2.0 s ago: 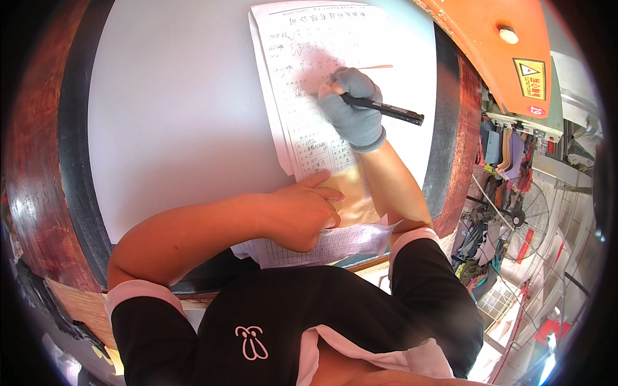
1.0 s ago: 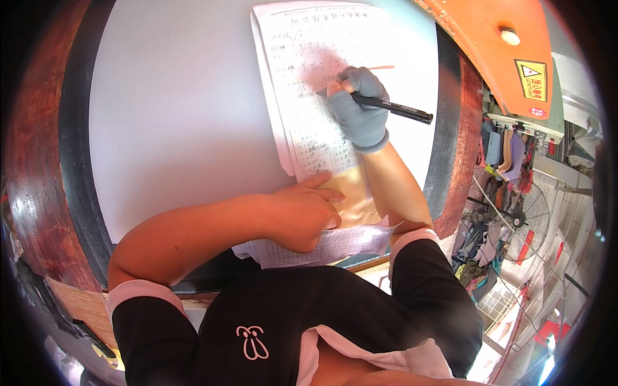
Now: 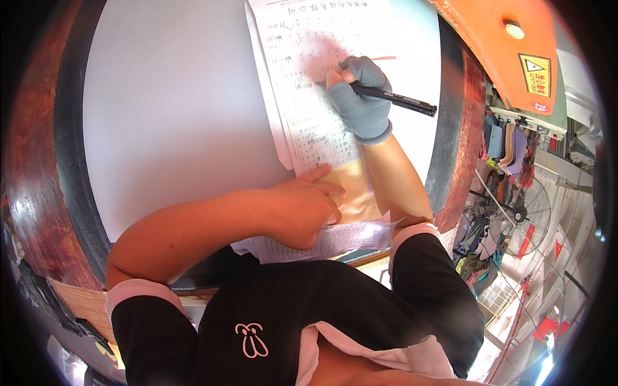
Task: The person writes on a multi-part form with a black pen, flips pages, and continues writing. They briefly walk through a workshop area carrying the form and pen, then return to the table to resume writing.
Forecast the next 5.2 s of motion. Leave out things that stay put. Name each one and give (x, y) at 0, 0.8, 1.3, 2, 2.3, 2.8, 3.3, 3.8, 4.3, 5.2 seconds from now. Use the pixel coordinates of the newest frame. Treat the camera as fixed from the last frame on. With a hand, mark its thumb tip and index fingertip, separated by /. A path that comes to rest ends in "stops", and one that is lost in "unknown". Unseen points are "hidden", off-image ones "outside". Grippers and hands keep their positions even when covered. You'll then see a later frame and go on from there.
black pen: (386, 96) (384, 98) (384, 98) (391, 96) (388, 93) (385, 100) (385, 101) (385, 101) (387, 101) (381, 109)
white lined paper slips: (319, 242) (319, 242) (319, 243) (319, 243) (318, 242) (333, 246) stops
right hand: (325, 78)/(344, 88) (325, 79)/(345, 88) (325, 88)/(352, 95) (329, 78)/(347, 87) (329, 78)/(348, 85) (327, 88)/(348, 97) (326, 89)/(341, 96) (326, 90)/(343, 94) (329, 88)/(342, 92) (317, 95)/(337, 100)

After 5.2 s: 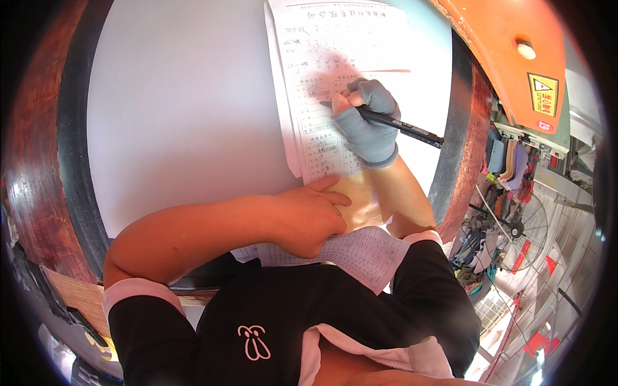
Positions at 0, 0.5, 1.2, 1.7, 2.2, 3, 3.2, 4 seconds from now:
black pen: (393, 123) (383, 128) (384, 127) (384, 127) (386, 126) (401, 94) (404, 80) (385, 137)
right hand: (330, 103)/(351, 110) (321, 106)/(341, 115) (324, 104)/(342, 113) (324, 105)/(338, 114) (325, 106)/(338, 112) (367, 80)/(376, 88) (376, 67)/(383, 75) (327, 112)/(342, 124)

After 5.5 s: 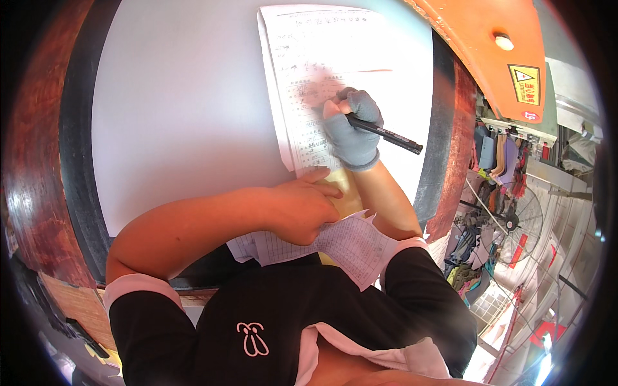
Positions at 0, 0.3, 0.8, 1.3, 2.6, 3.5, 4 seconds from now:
black pen: (379, 131) (371, 129) (369, 130) (370, 131) (378, 129) (376, 131) (407, 113)
right hand: (322, 110)/(335, 115) (315, 113)/(331, 120) (313, 116)/(315, 99) (318, 116)/(329, 120) (325, 113)/(340, 120) (319, 117)/(330, 121) (377, 80)/(378, 84)

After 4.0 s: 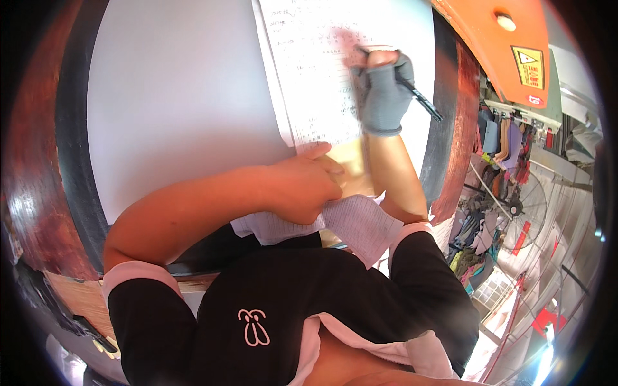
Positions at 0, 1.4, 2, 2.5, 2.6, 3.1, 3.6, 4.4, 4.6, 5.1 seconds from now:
black pen: (409, 87) (367, 173) (370, 166) (384, 167) (382, 167) (389, 182) (394, 158) (383, 153) (384, 154) (391, 145)
white lined paper slips: (330, 220) (307, 220) (302, 211) (308, 217) (311, 219) (302, 223) (299, 219) (314, 195) (323, 142) (317, 125)
left hand: (311, 205)/(323, 203) (297, 211)/(298, 207) (294, 210)/(291, 198) (295, 212)/(291, 204) (296, 213)/(293, 205) (302, 212)/(310, 195) (300, 210)/(316, 186) (316, 182)/(325, 152) (320, 141)/(318, 114) (314, 135)/(308, 109)
right hand: (377, 53)/(379, 58) (365, 156)/(379, 144) (362, 159)/(373, 143) (376, 152)/(382, 145) (376, 152)/(381, 145) (385, 165)/(393, 159) (390, 147)/(397, 137) (380, 143)/(384, 126) (381, 142)/(386, 127) (383, 135)/(385, 119)

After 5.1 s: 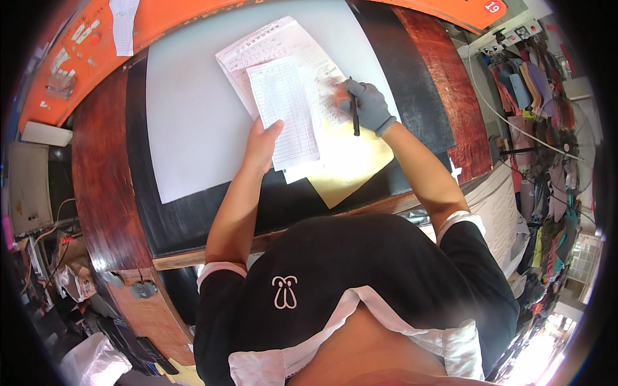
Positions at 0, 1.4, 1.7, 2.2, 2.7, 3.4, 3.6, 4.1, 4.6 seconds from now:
black pen: (353, 108) (342, 112) (356, 105) (358, 105) (331, 118) (323, 133) (323, 131) (332, 124) (339, 132)
white lined paper slips: (286, 116) (289, 116) (297, 106) (301, 107) (293, 117) (282, 123) (283, 125) (291, 122) (288, 120)
left hand: (282, 120)/(279, 109) (275, 124)/(277, 115) (270, 124)/(277, 113) (275, 129)/(277, 115) (274, 125)/(277, 115) (275, 124)/(278, 115) (274, 124)/(278, 115) (279, 124)/(282, 116) (274, 122)/(279, 113)
right hand: (342, 103)/(336, 91) (314, 109)/(318, 99) (331, 100)/(338, 91) (337, 92)/(339, 84) (318, 104)/(317, 97) (304, 125)/(310, 116) (306, 123)/(313, 114) (314, 110)/(325, 103) (325, 120)/(328, 112)

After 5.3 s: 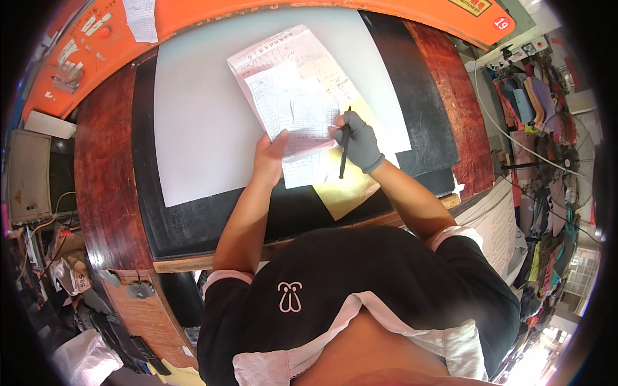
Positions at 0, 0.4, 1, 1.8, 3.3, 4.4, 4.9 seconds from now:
black pen: (345, 144) (352, 127) (378, 103) (320, 48) (322, 67) stops
white lined paper slips: (295, 125) (297, 123) (316, 176) (322, 190) (312, 155) stops
yellow sheet with white labels: (346, 179) (346, 179) (346, 179) (313, 113) (321, 119) stops
left hand: (285, 131)/(290, 123) (295, 143)/(298, 132) (318, 159)/(325, 154) (327, 173)/(337, 164) (311, 134)/(310, 128) stops
right hand: (332, 130)/(337, 127) (340, 107)/(339, 108) (359, 89)/(344, 99) (296, 59)/(296, 63) (292, 78)/(299, 76) (292, 83)/(303, 80) (290, 79)/(303, 77)

